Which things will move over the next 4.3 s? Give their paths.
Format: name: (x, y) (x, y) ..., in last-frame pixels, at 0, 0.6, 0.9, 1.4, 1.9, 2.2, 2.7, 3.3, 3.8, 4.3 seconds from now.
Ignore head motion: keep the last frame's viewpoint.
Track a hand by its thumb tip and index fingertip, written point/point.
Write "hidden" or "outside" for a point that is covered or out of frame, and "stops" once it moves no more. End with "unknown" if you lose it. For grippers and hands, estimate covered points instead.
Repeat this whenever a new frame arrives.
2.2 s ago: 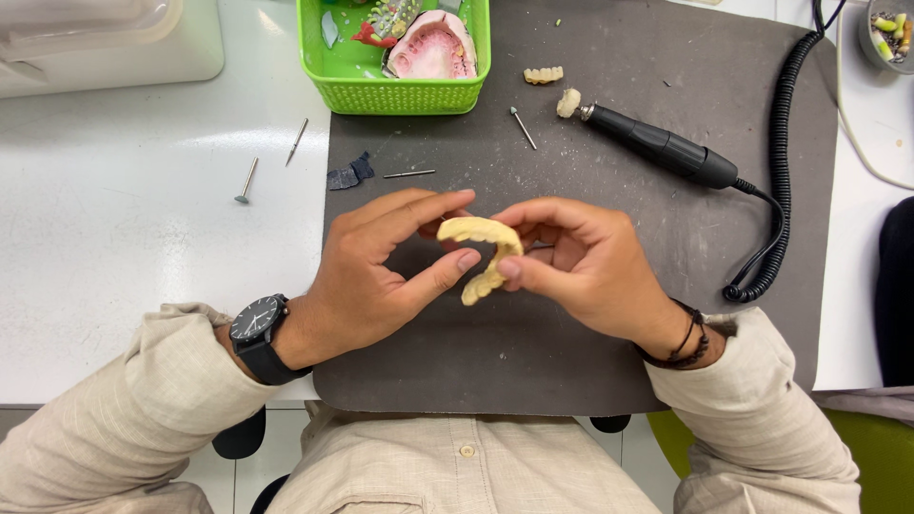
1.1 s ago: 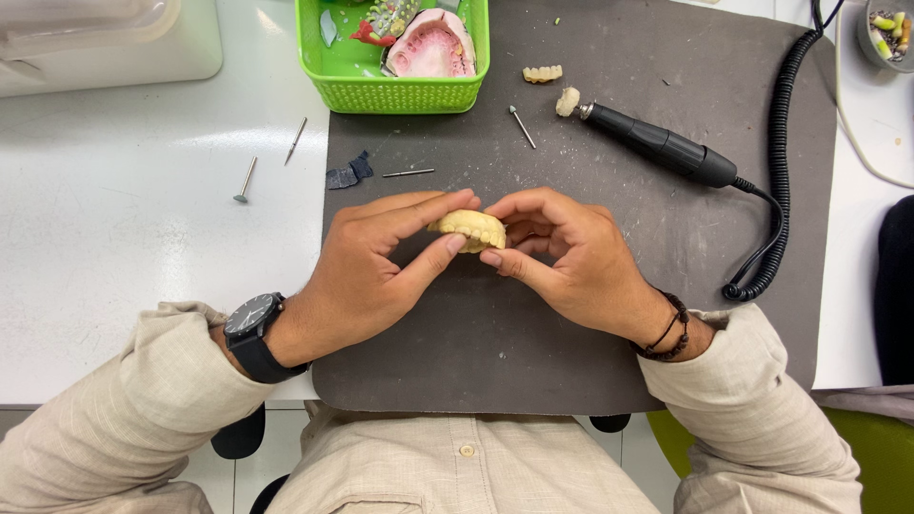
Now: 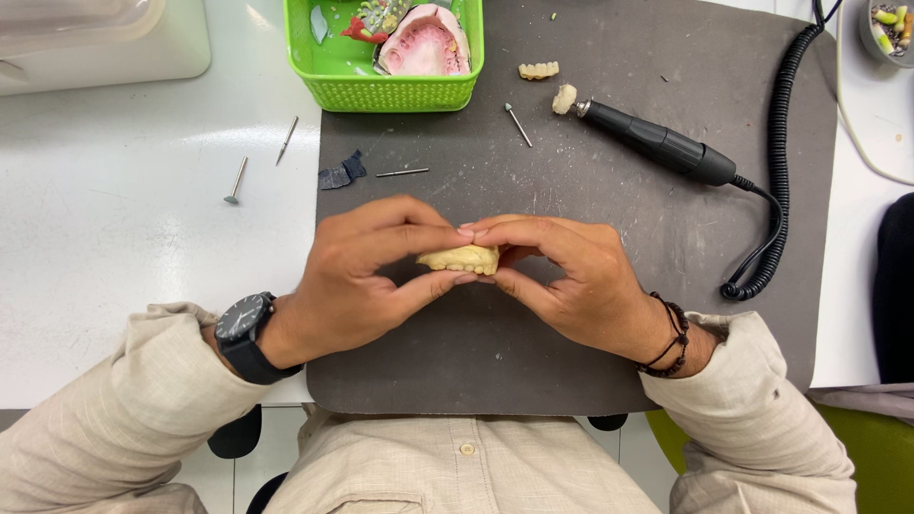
yellow dental arch model: (466, 258) (492, 223) (487, 240) (482, 253) (492, 224) (499, 204) (505, 176) (510, 158) (512, 160) (525, 156)
left hand: (459, 281)/(468, 234) (449, 230)/(468, 190) (465, 268)/(471, 224) (460, 270)/(456, 234) (454, 245)/(451, 192) (452, 248)/(455, 190) (451, 246)/(457, 179) (461, 263)/(462, 177) (463, 269)/(468, 188) (470, 281)/(484, 224)
right hand: (493, 275)/(482, 235) (506, 244)/(486, 208) (502, 253)/(474, 225) (503, 267)/(474, 241) (501, 243)/(487, 208) (508, 223)/(491, 188) (517, 188)/(497, 163) (527, 167)/(504, 146) (531, 165)/(503, 151) (546, 151)/(514, 141)

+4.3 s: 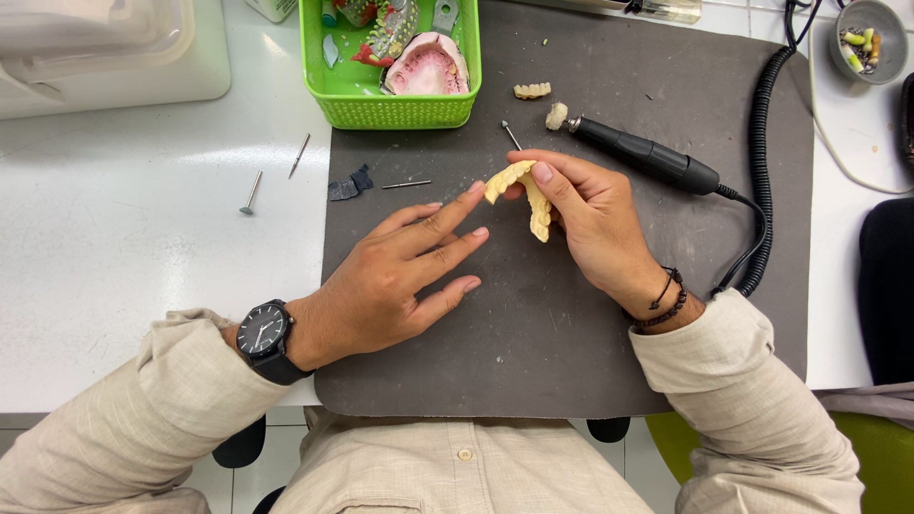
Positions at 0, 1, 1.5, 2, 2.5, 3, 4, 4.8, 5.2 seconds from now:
yellow dental arch model: (523, 171) (519, 178) (520, 174) (494, 226) (481, 247) (481, 247) (483, 247) (515, 173) (542, 115)
left hand: (471, 291)/(484, 235) (470, 296)/(482, 259) (469, 296)/(481, 252) (475, 301)/(474, 187) (458, 279)/(474, 212) (459, 278)/(474, 211) (458, 271)/(484, 227) (457, 262)/(472, 217) (456, 261)/(470, 218)
right hand: (542, 167)/(512, 158) (530, 180)/(513, 160) (533, 176)/(519, 154) (504, 245)/(498, 190) (485, 264)/(478, 175) (486, 263)/(479, 186) (487, 265)/(486, 189) (524, 188)/(547, 112) (551, 127)/(581, 46)

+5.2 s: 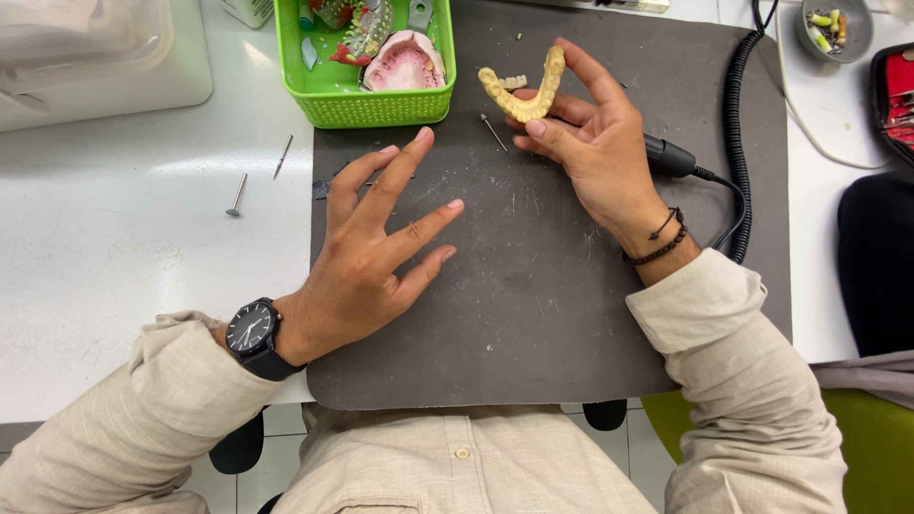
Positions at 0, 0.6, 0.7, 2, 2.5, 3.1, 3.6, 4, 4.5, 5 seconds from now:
yellow dental arch model: (526, 111) (492, 146) (470, 185) (427, 153) (443, 159) (426, 154) (437, 167) (449, 145) stops
left hand: (447, 259)/(459, 214) (443, 246)/(449, 184) (445, 246)/(409, 143) (422, 175)/(420, 106) (428, 171)/(427, 119) (431, 190)/(423, 100) (445, 233)/(457, 139) (434, 212)/(427, 98) (429, 206)/(422, 91) (433, 200)/(409, 81)
right hand: (535, 122)/(560, 42) (499, 162)/(529, 89) (482, 202)/(511, 135) (478, 152)/(459, 139) (489, 147)/(466, 151) (480, 171)/(468, 157) (474, 188)/(451, 175) (485, 155)/(476, 150) (475, 164)/(469, 136) (476, 154)/(469, 141)

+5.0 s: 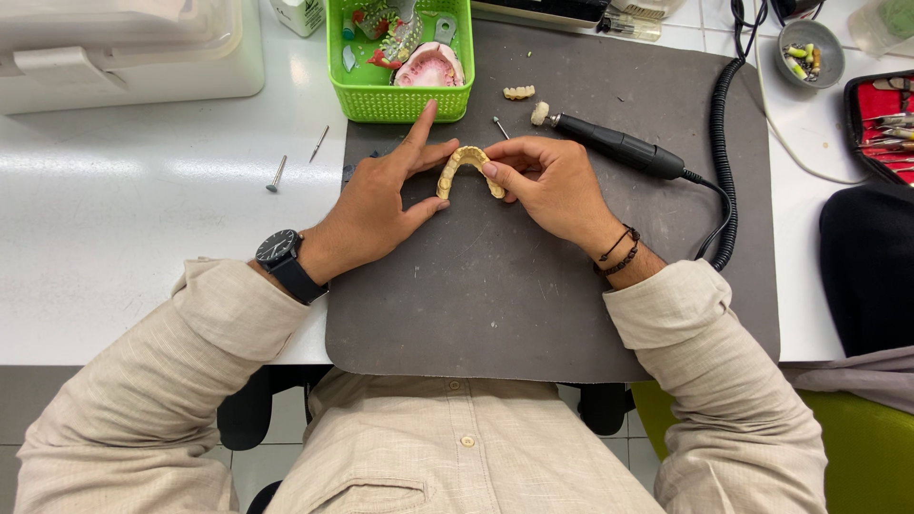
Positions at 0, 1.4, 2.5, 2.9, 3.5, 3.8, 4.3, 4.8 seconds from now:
yellow dental arch model: (467, 153) (466, 165) (464, 182) (474, 169) (473, 160) (475, 168) (472, 177) (477, 179)
left hand: (446, 206)/(432, 94) (440, 190)/(451, 146) (450, 188)/(458, 175) (432, 169)/(452, 150) (441, 172)/(448, 144) (442, 171)/(449, 155) (437, 171)/(448, 150) (442, 177)/(451, 155)
right hand: (489, 166)/(483, 155) (482, 189)/(481, 154) (468, 213)/(460, 183) (485, 193)/(470, 175) (509, 149)/(484, 169) (518, 144)/(486, 177) (513, 153)/(483, 186) (519, 151)/(484, 187)

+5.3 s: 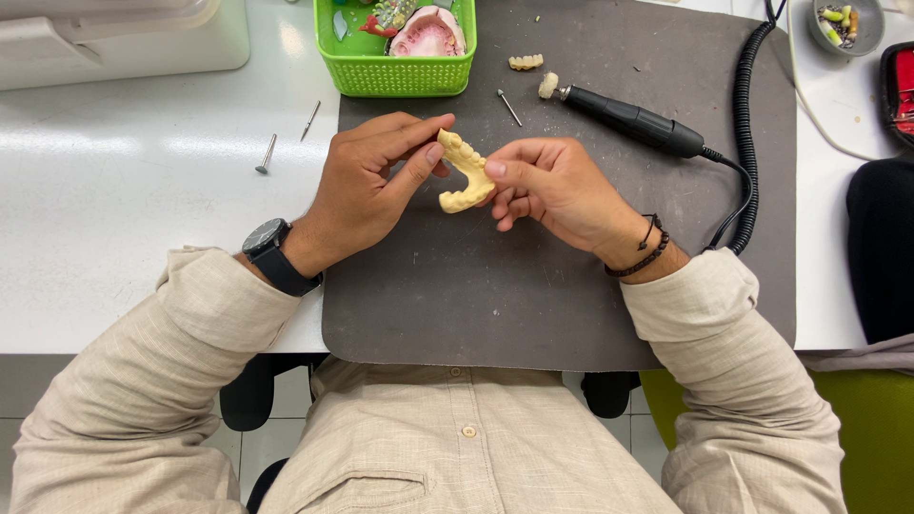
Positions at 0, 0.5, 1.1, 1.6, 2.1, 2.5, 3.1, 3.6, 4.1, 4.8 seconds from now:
yellow dental arch model: (476, 177) (456, 184) (398, 202) (426, 223) (455, 226) (461, 223) (452, 230) (437, 231) (488, 196) (486, 203)
left hand: (437, 151)/(454, 119) (434, 169)/(462, 112) (378, 120)/(442, 170) (415, 148)/(425, 199) (446, 204)/(434, 227) (453, 216)/(441, 231) (443, 199)/(432, 230) (417, 135)/(458, 179) (474, 210)/(478, 166) (472, 215)/(475, 176)
right hand: (495, 161)/(480, 174) (478, 193)/(459, 184) (483, 185)/(487, 156) (457, 243)/(453, 209) (451, 247)/(463, 215) (456, 246)/(466, 212) (465, 239)/(466, 214) (473, 241)/(474, 205) (486, 227)/(489, 165) (484, 228)/(492, 187)

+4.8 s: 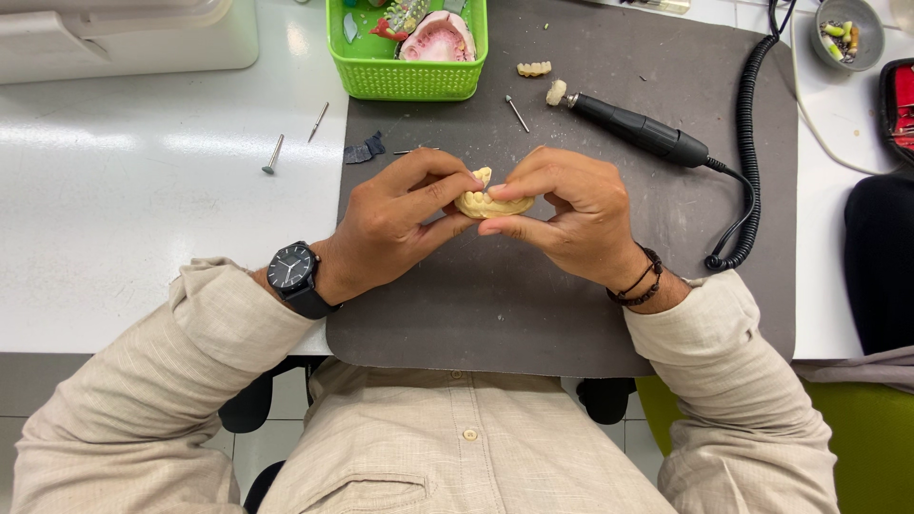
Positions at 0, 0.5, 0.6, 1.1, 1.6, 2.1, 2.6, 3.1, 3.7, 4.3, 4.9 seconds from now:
yellow dental arch model: (488, 206) (491, 200) (488, 201) (490, 201) (489, 200) (487, 193) (485, 207) (483, 194) (482, 194) (482, 186) (477, 174)
left hand: (474, 218)/(478, 179) (472, 212)/(481, 172) (470, 211)/(479, 171) (473, 213)/(483, 172) (471, 213)/(482, 170) (470, 210)/(482, 171) (471, 223)/(495, 198) (471, 214)/(478, 160) (471, 210)/(478, 161) (471, 208)/(474, 151) (463, 193)/(466, 150)
right hand: (486, 231)/(495, 191) (493, 222)/(509, 172) (485, 222)/(498, 185) (484, 227)/(495, 176) (485, 221)/(501, 186) (490, 210)/(512, 166) (487, 220)/(505, 175) (490, 214)/(502, 170) (487, 214)/(489, 180) (486, 210)/(482, 168) (499, 187)/(509, 139)

